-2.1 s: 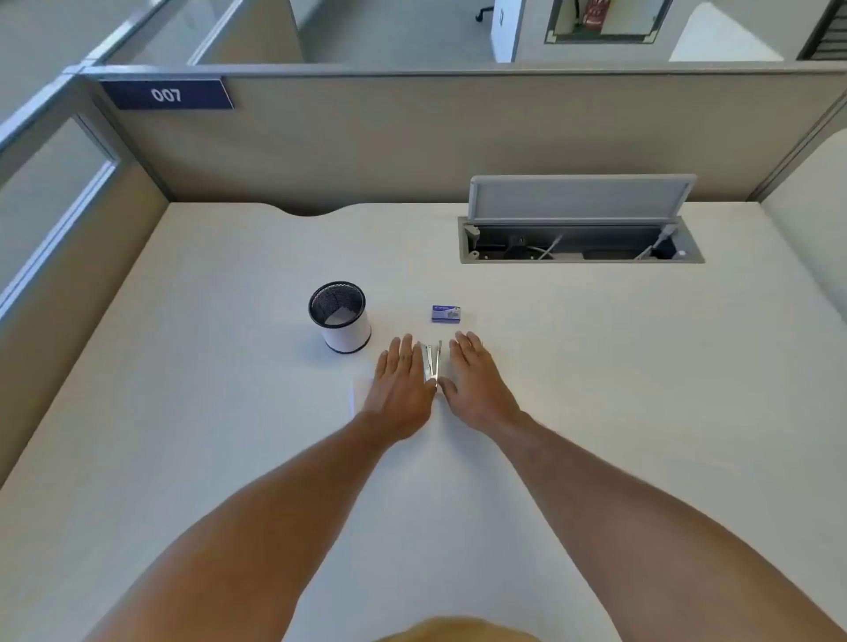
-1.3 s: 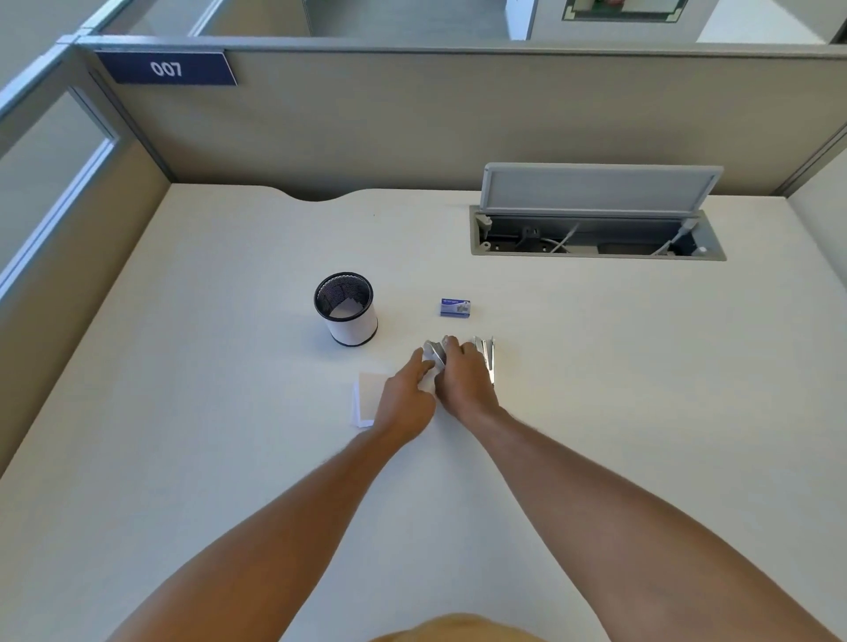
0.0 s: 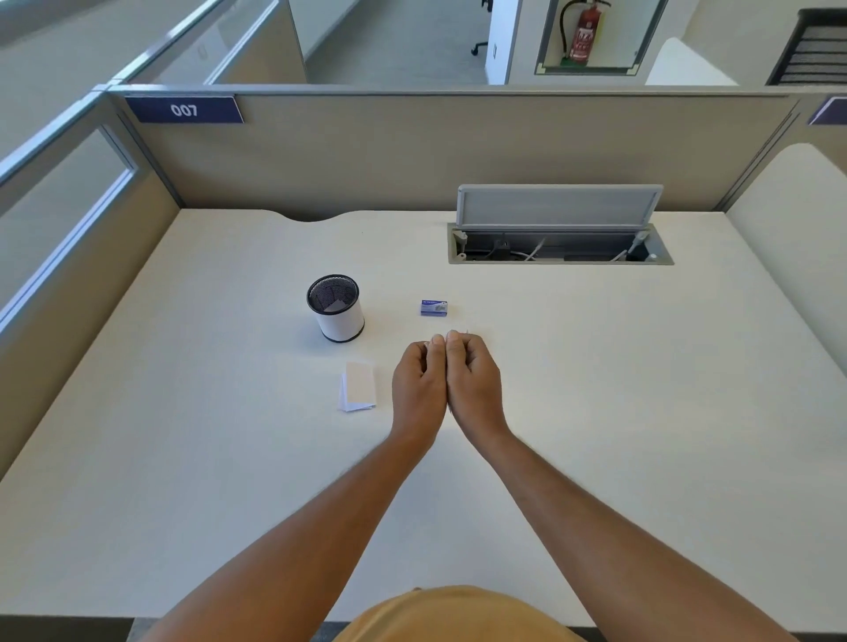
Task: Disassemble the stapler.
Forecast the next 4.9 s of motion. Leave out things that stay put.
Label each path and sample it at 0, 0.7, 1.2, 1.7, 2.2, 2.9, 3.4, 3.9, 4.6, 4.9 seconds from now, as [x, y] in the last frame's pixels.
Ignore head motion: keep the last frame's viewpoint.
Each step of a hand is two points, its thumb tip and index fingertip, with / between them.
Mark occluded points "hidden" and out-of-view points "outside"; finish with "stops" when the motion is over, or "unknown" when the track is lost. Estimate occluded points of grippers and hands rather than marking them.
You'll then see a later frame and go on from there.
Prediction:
silver metal stapler: hidden hidden [449, 348] [445, 349] [440, 370] [448, 386] [445, 390] [439, 386] [440, 375] [435, 384]
left hand: [437, 338]/[444, 368] [433, 338]/[432, 371] [428, 340]/[432, 369] [433, 340]/[457, 351] [424, 335]/[441, 331] [442, 344]/[461, 338] [439, 351]/[456, 346] [435, 347]/[451, 338] [435, 344]/[455, 341] [433, 352]/[454, 355]
right hand: [454, 334]/[441, 352] [457, 327]/[451, 358] [465, 325]/[453, 351] [458, 319]/[462, 328] [429, 421]/[446, 406] [455, 328]/[439, 323] [464, 349]/[437, 346] [450, 370]/[436, 357] [455, 376]/[440, 359] [464, 369]/[454, 351]

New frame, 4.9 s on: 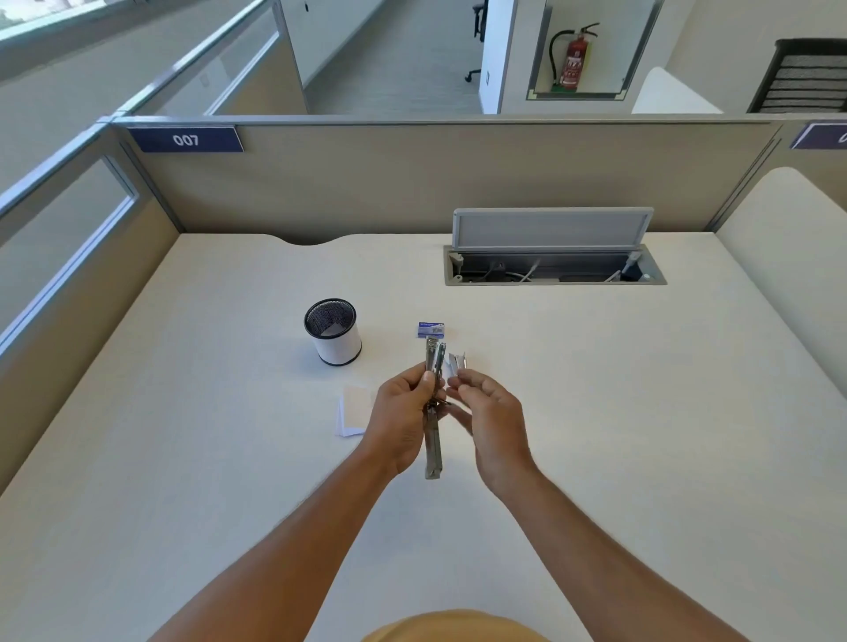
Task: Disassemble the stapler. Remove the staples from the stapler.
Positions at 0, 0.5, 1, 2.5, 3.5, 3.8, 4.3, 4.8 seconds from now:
silver metal stapler: [433, 409] [444, 399] [427, 434] [448, 426] stops
left hand: [430, 377]/[451, 380] [446, 396]/[445, 415] [439, 429]/[444, 429] [425, 429]/[435, 433] [439, 405]/[445, 402] [405, 373]/[407, 370] [325, 320]/[331, 331] [334, 313]/[341, 322]
right hand: [461, 393]/[451, 376] [454, 393]/[436, 394] [445, 403]/[431, 400] [468, 427]/[467, 432] [460, 422]/[446, 390] [469, 419]/[451, 410] [467, 428]/[450, 412] [467, 427]/[455, 425]

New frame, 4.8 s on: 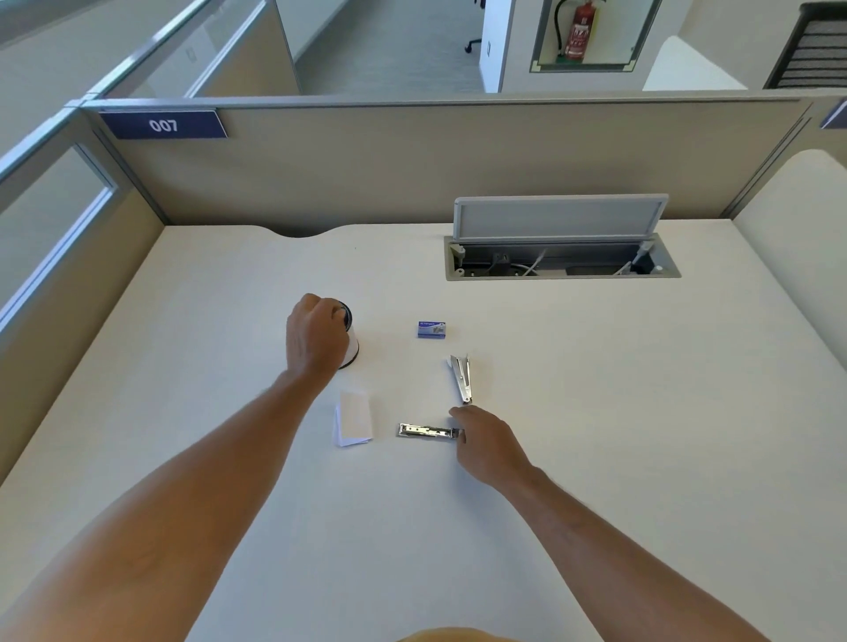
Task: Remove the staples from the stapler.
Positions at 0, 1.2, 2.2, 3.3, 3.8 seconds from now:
small blue staple box: [431, 330] [419, 335] [422, 360] [425, 365] [426, 369]
left hand: [328, 317]/[336, 326] [418, 384]/[414, 370] [412, 360]/[408, 366] [413, 365]/[415, 371] [416, 369]/[415, 375]
right hand: [470, 437]/[458, 434] [439, 344]/[429, 338] [446, 358]/[442, 352] [456, 368]/[450, 370] [453, 369]/[454, 382]

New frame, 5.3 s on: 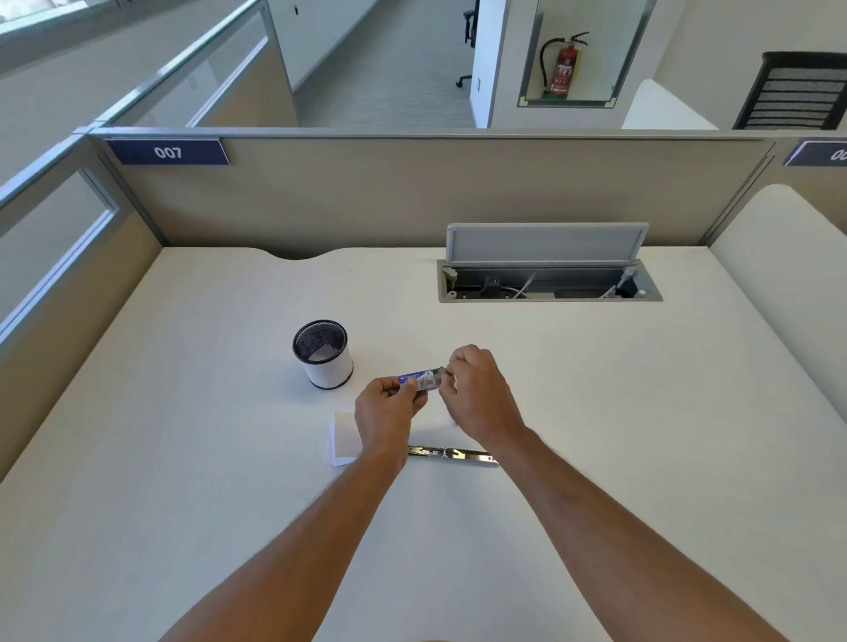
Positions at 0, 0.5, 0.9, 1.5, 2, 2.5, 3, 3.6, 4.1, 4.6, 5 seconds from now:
short strip of staples: hidden [434, 368] hidden hidden hidden hidden [466, 438] stops
left hand: [410, 384]/[407, 386] [411, 386]/[400, 375] [415, 385]/[427, 383] [398, 388]/[406, 387] [402, 390]/[411, 390] [409, 387]/[419, 388] [405, 394]/[415, 388] [407, 390]/[413, 383] stops
right hand: [447, 371]/[450, 376] [437, 372]/[438, 374] [444, 379]/[431, 379] [477, 429]/[465, 433] [465, 396]/[457, 393] [441, 383]/[433, 377] [468, 390]/[447, 388] [464, 371]/[447, 355] [451, 386]/[444, 374] stops

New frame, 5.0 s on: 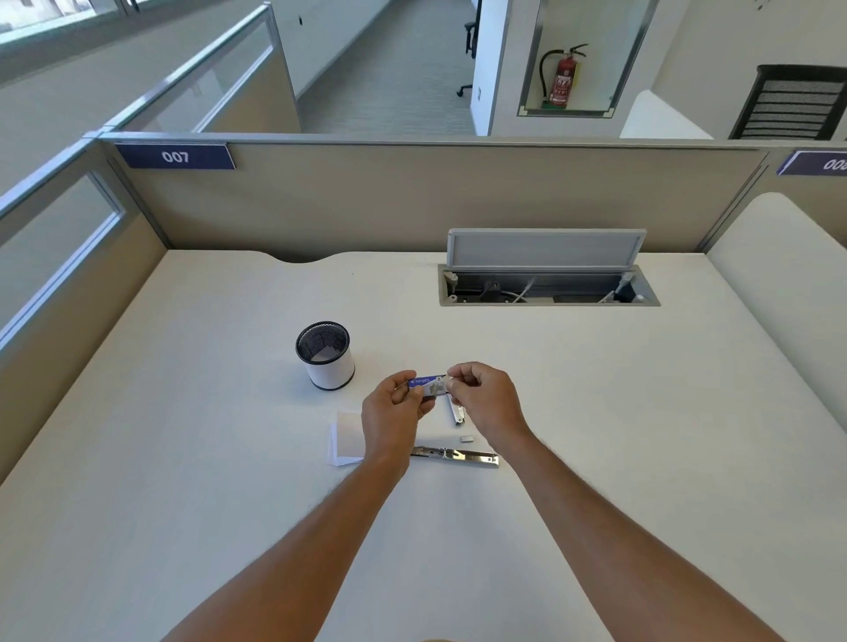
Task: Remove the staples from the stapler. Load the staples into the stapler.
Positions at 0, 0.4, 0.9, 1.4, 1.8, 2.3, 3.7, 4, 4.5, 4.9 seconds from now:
silver metal stapler: [449, 454] [449, 454] [449, 454] [449, 454] [449, 454] [439, 453] stops
small blue staple box: [429, 385] [430, 385] [434, 380] [423, 351] [426, 354] stops
left hand: [416, 393]/[414, 377] [419, 393]/[417, 378] [419, 388]/[423, 368] [409, 358]/[414, 347] [407, 360]/[415, 355] [407, 385]/[405, 370] [425, 423]/[439, 425] [424, 424]/[440, 426] [422, 423]/[441, 420] [427, 420]/[442, 416]
right hand: [454, 384]/[448, 379] [446, 395]/[443, 374] [450, 389]/[447, 373] [511, 429]/[511, 412] [508, 430]/[505, 412] [450, 449]/[447, 437] [451, 405]/[433, 396] [450, 399]/[428, 391] [454, 416]/[432, 419] [440, 424]/[432, 423]

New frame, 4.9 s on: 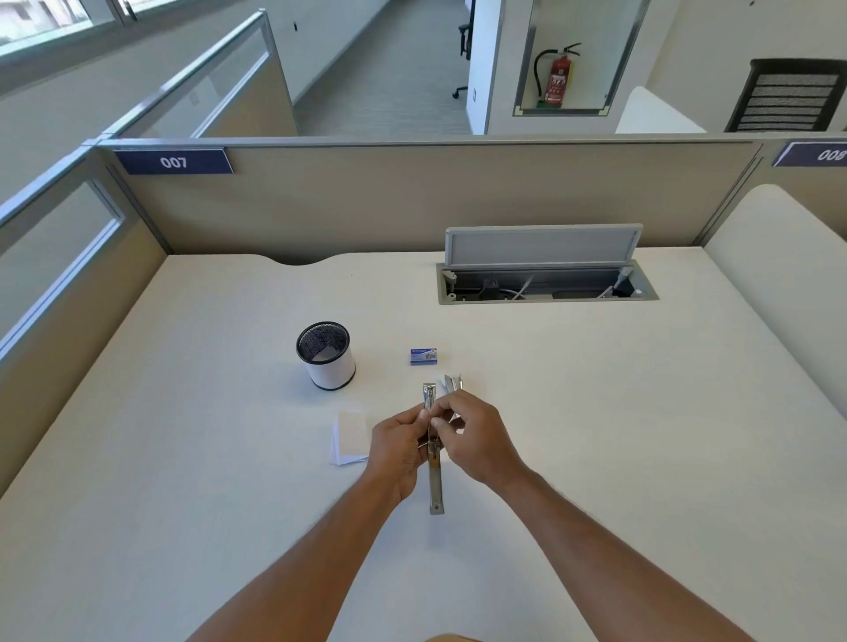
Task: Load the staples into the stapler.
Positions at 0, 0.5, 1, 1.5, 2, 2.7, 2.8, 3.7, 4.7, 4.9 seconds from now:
left hand: [428, 416]/[443, 412] [432, 412]/[445, 409] [424, 409]/[440, 411] [418, 419]/[431, 416] [423, 421]/[438, 419] [425, 422]/[444, 417] [427, 421]/[445, 416] [429, 424]/[447, 422] [430, 434]/[444, 435] [432, 434]/[449, 431]
right hand: [441, 420]/[433, 419] [444, 415]/[433, 414] [474, 410]/[456, 402] [475, 443]/[470, 447] [455, 410]/[445, 407] [446, 407]/[430, 398] [444, 410]/[427, 399] [444, 408]/[432, 409] [457, 407]/[442, 402] [437, 426]/[438, 426]

